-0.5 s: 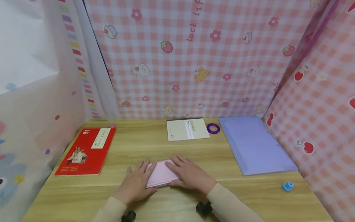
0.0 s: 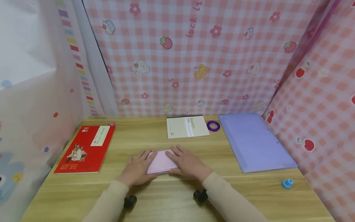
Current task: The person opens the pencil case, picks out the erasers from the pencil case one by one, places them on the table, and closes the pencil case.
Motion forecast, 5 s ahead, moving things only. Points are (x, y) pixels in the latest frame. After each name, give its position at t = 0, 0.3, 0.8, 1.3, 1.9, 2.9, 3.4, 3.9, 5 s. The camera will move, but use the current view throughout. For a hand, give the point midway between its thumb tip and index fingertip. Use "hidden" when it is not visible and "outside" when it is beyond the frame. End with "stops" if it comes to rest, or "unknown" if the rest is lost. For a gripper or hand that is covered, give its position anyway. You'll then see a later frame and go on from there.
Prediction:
left hand: (157, 161) (157, 160) (157, 159) (157, 159) (153, 163) (143, 164) stops
right hand: (167, 160) (166, 158) (166, 159) (166, 157) (168, 162) (171, 143) (172, 144) (171, 144) (149, 160)

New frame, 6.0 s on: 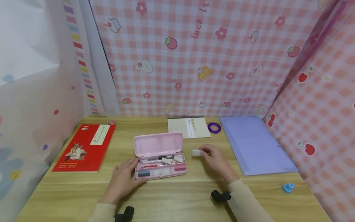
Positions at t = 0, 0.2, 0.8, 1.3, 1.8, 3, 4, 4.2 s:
small white eraser: (166, 161) (166, 161) (166, 161) (166, 161) (166, 161) (165, 160) (211, 148) (213, 149)
right hand: (197, 148) (201, 149) (197, 151) (197, 151) (198, 150) (162, 158) (205, 146) (208, 147)

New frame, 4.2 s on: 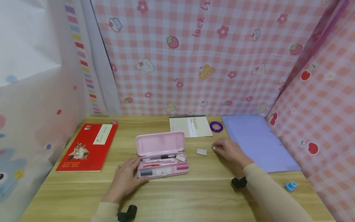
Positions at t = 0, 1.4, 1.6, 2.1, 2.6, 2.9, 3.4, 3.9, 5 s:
small white eraser: (181, 158) (181, 158) (181, 158) (180, 157) (179, 156) (181, 154) (199, 161) stops
right hand: (210, 146) (207, 146) (195, 149) (177, 156) (176, 155) (177, 153) (196, 158) stops

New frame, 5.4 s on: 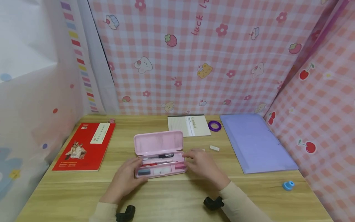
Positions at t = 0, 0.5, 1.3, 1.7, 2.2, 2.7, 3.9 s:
blue-gray eraser: (144, 173) (144, 172) (144, 171) (187, 160) (218, 158) (215, 157) (213, 158)
right hand: (182, 158) (149, 170) (148, 167) (188, 158) (219, 155) (215, 155) (210, 156)

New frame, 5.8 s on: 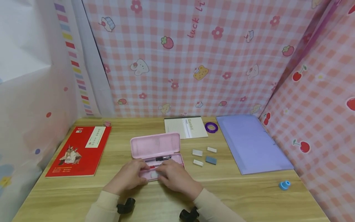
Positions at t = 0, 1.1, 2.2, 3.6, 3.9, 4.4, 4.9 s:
long white eraser with a small mark: (156, 175) (165, 170) (205, 174) (209, 172) stops
right hand: (157, 171) (167, 166) (202, 171) (174, 164) (172, 165) (173, 166) (178, 163)

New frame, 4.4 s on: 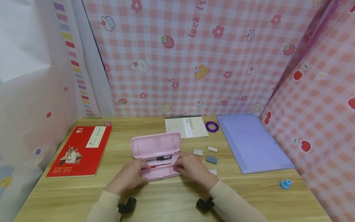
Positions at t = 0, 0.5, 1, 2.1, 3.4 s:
dark pink eraser: (177, 166) (181, 165) (228, 163) (226, 171) hidden
left hand: (150, 172) (150, 172) (150, 172) (150, 172) (135, 139)
right hand: (174, 165) (179, 163) (223, 159) (219, 169) (176, 134)

